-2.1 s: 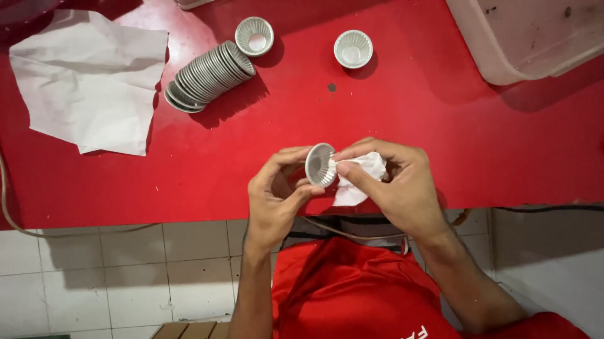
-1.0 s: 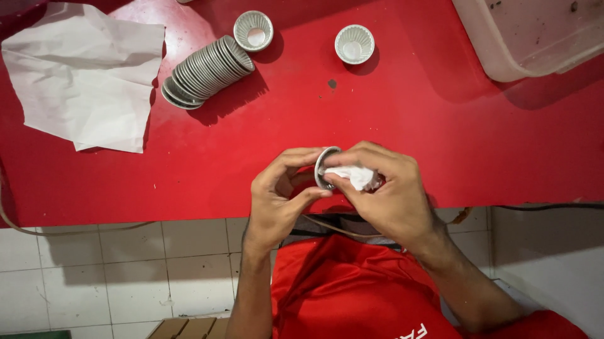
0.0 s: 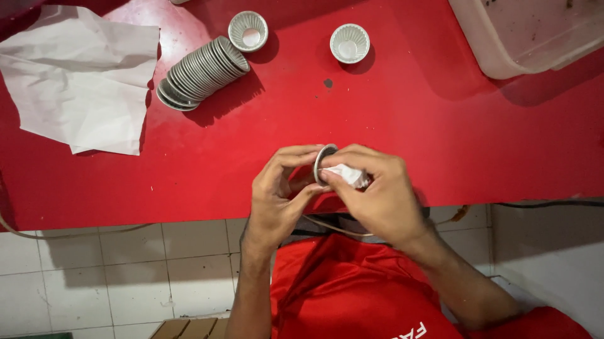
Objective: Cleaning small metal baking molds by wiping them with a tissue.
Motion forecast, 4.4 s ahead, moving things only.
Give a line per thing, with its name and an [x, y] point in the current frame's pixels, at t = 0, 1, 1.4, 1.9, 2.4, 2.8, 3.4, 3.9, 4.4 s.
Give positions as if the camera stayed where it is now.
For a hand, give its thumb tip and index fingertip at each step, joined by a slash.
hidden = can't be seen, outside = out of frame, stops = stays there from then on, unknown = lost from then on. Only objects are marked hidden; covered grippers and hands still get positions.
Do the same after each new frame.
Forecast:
crumpled white tissue: [346, 175] [348, 176] [355, 190] [352, 188] [352, 185] [340, 175] [340, 174] [341, 181] [351, 185]
left hand: [329, 184]/[317, 156] [327, 184]/[310, 153] [317, 181]/[300, 153] [320, 178]/[307, 152] [321, 180]/[308, 155] [326, 182]/[308, 163] [323, 184]/[306, 165] [325, 189]/[311, 155] [323, 185]/[310, 155]
right hand: [323, 174]/[316, 167] [323, 172]/[314, 164] [326, 191]/[322, 185] [329, 188]/[325, 182] [330, 182]/[327, 176] [314, 172]/[309, 164] [318, 175]/[312, 168] [323, 165]/[314, 159] [322, 187]/[318, 179]

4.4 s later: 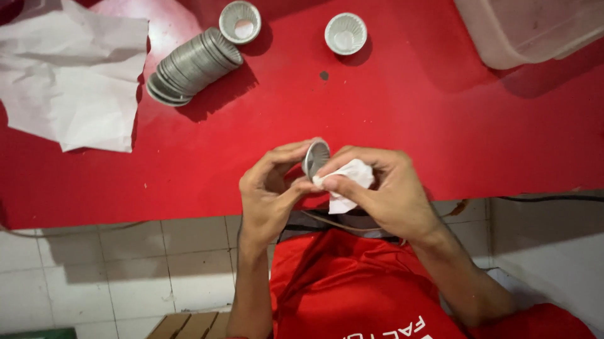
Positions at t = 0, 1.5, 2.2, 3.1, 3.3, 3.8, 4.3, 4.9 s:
small fluted metal baking mold: [316, 160] [317, 168] [308, 146] [322, 171] [328, 170] stops
crumpled white tissue: [348, 182] [340, 184] [325, 187] [383, 191] [384, 172] [354, 166] [379, 168] [373, 160]
left hand: [320, 182]/[307, 151] [319, 188]/[316, 150] [307, 171]/[300, 128] [321, 195]/[304, 162] [333, 193]/[312, 160] [331, 191]/[311, 160] [334, 189]/[305, 160] [335, 191]/[311, 160]
right hand: [319, 184]/[314, 176] [311, 174]/[311, 166] [296, 173]/[293, 163] [350, 178]/[347, 172] [352, 159]/[350, 154] [344, 158]/[330, 143] [355, 157]/[352, 154] [346, 153]/[343, 144]

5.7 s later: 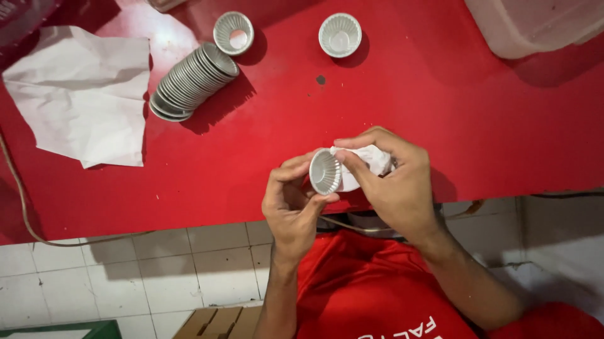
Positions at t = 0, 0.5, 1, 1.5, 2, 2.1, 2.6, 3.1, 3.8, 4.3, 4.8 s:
small fluted metal baking mold: [325, 172] [329, 169] [334, 148] [331, 167] [332, 167] [331, 161] [325, 124] outside hidden hidden hidden
crumpled white tissue: [367, 163] [371, 170] [381, 166] [378, 181] [374, 183] [374, 173] [348, 130] outside hidden hidden hidden
left hand: [334, 194]/[307, 169] [341, 201]/[309, 174] [335, 171]/[326, 129] [349, 194]/[321, 155] [345, 191]/[317, 121] [341, 186]/[333, 129] [329, 147]/[323, 95] [278, 28]/outside unknown
right hand: [335, 152]/[338, 146] [345, 160]/[348, 152] [350, 151]/[357, 142] [360, 165]/[365, 162] [343, 169]/[345, 158] [342, 161]/[353, 149] [324, 123]/[319, 106] outside unknown

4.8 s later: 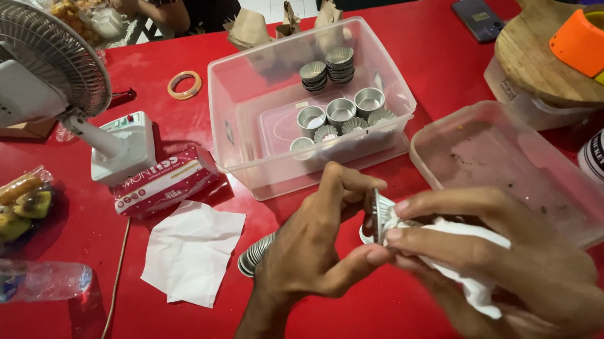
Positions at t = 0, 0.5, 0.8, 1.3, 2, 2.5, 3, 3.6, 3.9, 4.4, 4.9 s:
small fluted metal baking mold: [383, 218] [385, 216] [381, 212] [378, 209] [365, 196] [347, 209] [358, 222] [363, 224] [364, 225] [358, 226] [358, 230]
crumpled white tissue: [461, 254] [457, 236] [454, 258] [441, 281] [435, 265] [424, 279] [438, 258] [447, 248] [444, 253] [437, 285] [441, 253]
left hand: [384, 248]/[379, 185] [389, 246]/[381, 183] [381, 239]/[379, 179] [374, 234]/[379, 177] [350, 211]/[369, 178] [315, 210]/[366, 184] [323, 217]/[380, 201] [338, 210]/[383, 209] [335, 213]/[383, 210] [326, 212]/[382, 211] [342, 216]/[370, 215]
right hand: [399, 251]/[393, 232] [409, 217]/[412, 195] [426, 259]/[396, 233] [376, 263]/[385, 245] [401, 229]/[398, 235] [395, 268]/[382, 245] [378, 228]/[382, 221] [387, 216]/[397, 203] [382, 221]/[392, 209] [365, 267]/[373, 246] [372, 219]/[382, 213]

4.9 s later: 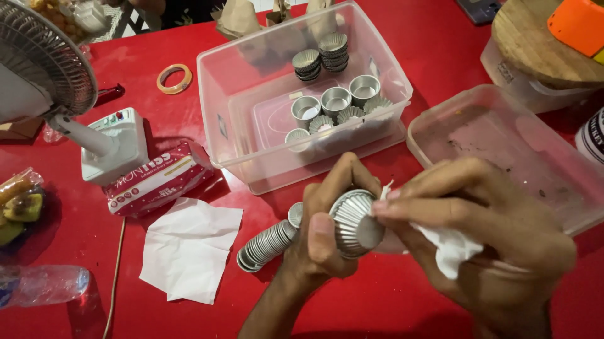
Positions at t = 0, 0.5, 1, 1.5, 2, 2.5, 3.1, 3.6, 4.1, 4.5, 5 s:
small fluted metal baking mold: [357, 223] [355, 214] [363, 255] [327, 333] [337, 332] [352, 329] [344, 324] [347, 323] [351, 330] [346, 331] [338, 337]
crumpled white tissue: [444, 244] [419, 285] [454, 264] [376, 331] outside outside outside outside outside outside outside
left hand: [340, 210]/[369, 206] [316, 206]/[372, 198] [340, 295]/[357, 217] outside/[313, 307] outside/[332, 300] outside/[355, 303] outside/[342, 301] outside/[348, 299] outside/[351, 307] [325, 337]/[351, 304] [314, 330]/[350, 318]
right hand: [371, 211]/[381, 204] [389, 274]/[359, 266] [387, 254]/[397, 243] [377, 322]/[342, 314] outside outside/[355, 334] [352, 338]/[346, 333] [353, 327]/[351, 321] outside [380, 336]/[381, 327] outside

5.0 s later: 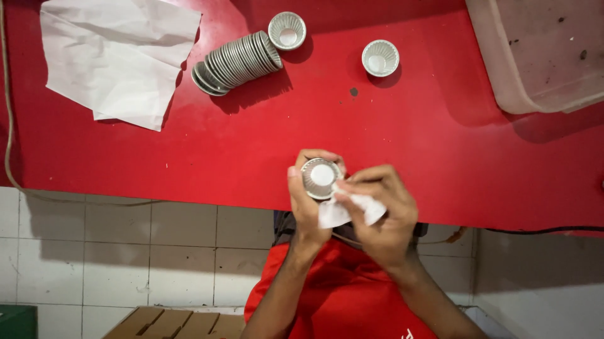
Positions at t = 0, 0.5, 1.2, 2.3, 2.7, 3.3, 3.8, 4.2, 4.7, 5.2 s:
small fluted metal baking mold: [320, 178] [325, 180] [336, 183] [340, 188] [342, 187] [337, 189] [338, 185] [339, 184] [335, 184] [342, 183]
crumpled white tissue: [352, 209] [369, 188] [376, 180] [374, 181] [377, 188] [367, 187] [370, 196] [372, 197] [360, 194] [386, 197]
left hand: [293, 168]/[336, 161] [295, 165]/[343, 162] [310, 166]/[358, 158] [320, 171]/[356, 178] [321, 170]/[353, 185] [317, 168]/[356, 182] [320, 167]/[351, 186] [319, 169]/[353, 186] [316, 165]/[342, 194] [319, 166]/[357, 178]
right hand: [335, 192]/[341, 184] [344, 174]/[348, 167] [349, 170]/[351, 162] [343, 178]/[340, 165] [349, 183]/[344, 166] [340, 184]/[334, 169] [346, 191]/[338, 181] [362, 193]/[337, 186] [348, 183]/[326, 175] [361, 189]/[353, 169]

